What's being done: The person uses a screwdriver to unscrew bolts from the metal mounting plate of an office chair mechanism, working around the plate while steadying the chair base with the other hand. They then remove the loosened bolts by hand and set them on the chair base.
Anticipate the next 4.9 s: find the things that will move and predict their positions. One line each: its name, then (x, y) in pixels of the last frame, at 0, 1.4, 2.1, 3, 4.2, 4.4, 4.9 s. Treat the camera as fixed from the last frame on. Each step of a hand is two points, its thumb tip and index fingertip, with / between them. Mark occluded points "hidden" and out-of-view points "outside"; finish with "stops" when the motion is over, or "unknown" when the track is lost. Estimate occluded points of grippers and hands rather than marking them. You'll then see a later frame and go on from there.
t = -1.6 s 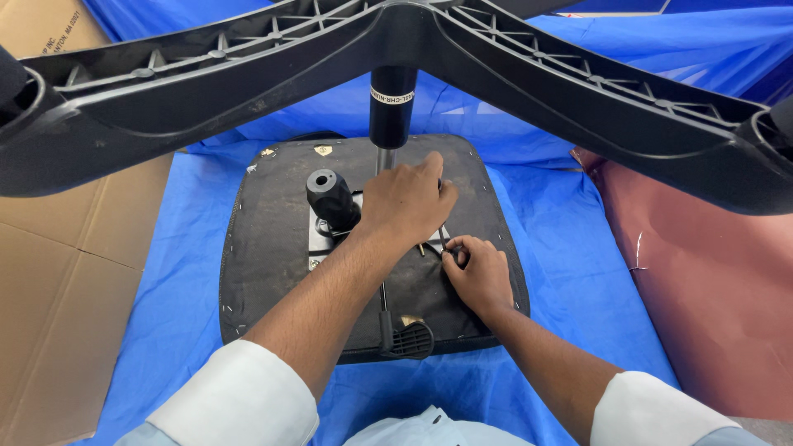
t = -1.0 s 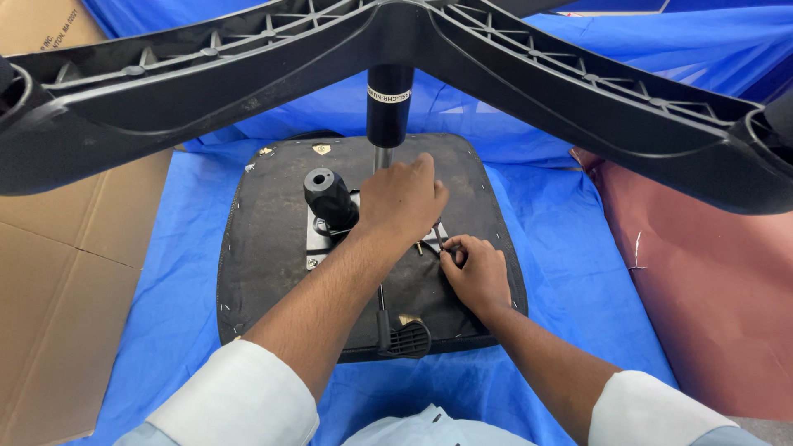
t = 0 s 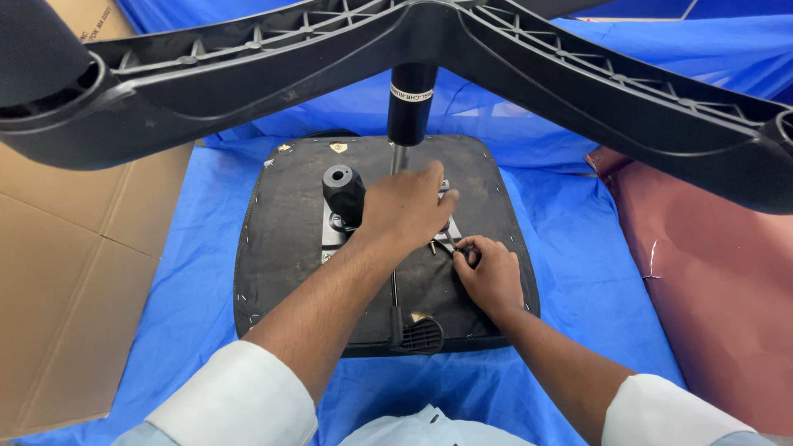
screwdriver with red and black patterned handle: (444, 230) (367, 271) stops
left hand: (449, 191)/(431, 192) (342, 276)/(363, 279) stops

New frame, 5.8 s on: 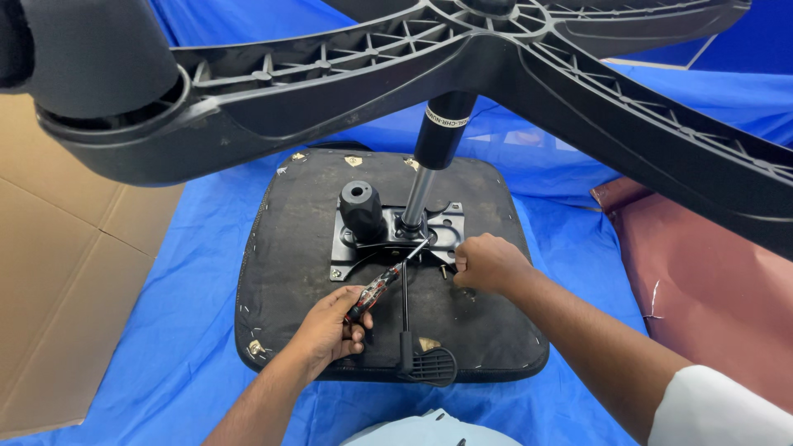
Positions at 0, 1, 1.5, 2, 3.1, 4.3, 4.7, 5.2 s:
screwdriver with red and black patterned handle: (378, 287) (377, 288) (376, 287) (376, 285) (292, 253) (305, 241) (318, 244) (322, 250)
brass-colored bolt: hidden (477, 273) (467, 297) stops
left hand: (357, 287)/(372, 295) (354, 288)/(371, 295) (353, 288)/(370, 295) (349, 285)/(369, 290) (299, 239)/(293, 239) (317, 220)/(301, 223) (313, 202)/(298, 206) (321, 205)/(303, 213)
right hand: (464, 280)/(468, 276) (467, 280)/(472, 273) (461, 301)/(460, 292) (461, 302)/(458, 275) stops

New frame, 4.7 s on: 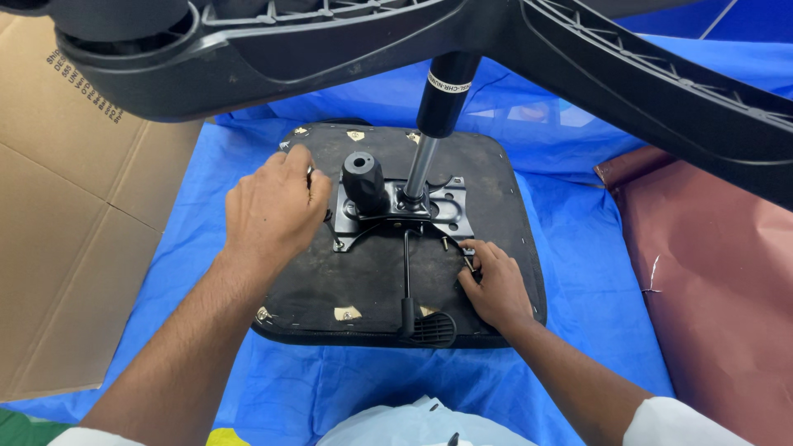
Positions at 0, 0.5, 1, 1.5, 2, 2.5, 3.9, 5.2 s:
screwdriver with red and black patterned handle: (325, 213) (329, 219) (329, 217) (329, 216) (329, 214) (329, 210) (333, 179) (334, 179)
left hand: (320, 170)/(305, 175) (328, 173)/(310, 182) (330, 169)/(315, 174) (330, 169)/(315, 174) (329, 165)/(314, 172) (329, 164)/(312, 176) (347, 168)/(330, 182) (343, 171)/(346, 180)
right hand: (464, 271)/(463, 246) (463, 270)/(463, 246) (464, 270)/(462, 246) (464, 269)/(463, 246) (464, 270)/(463, 246) (434, 246)/(432, 218) (335, 241)/(347, 244) (341, 239)/(350, 242)

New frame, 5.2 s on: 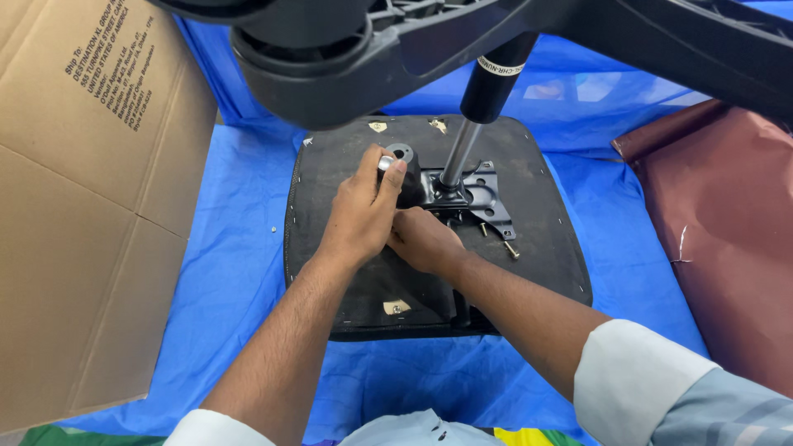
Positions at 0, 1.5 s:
left hand: (398, 164)/(397, 173) (392, 167)/(390, 143)
right hand: (385, 235)/(393, 238) (392, 249)/(391, 239)

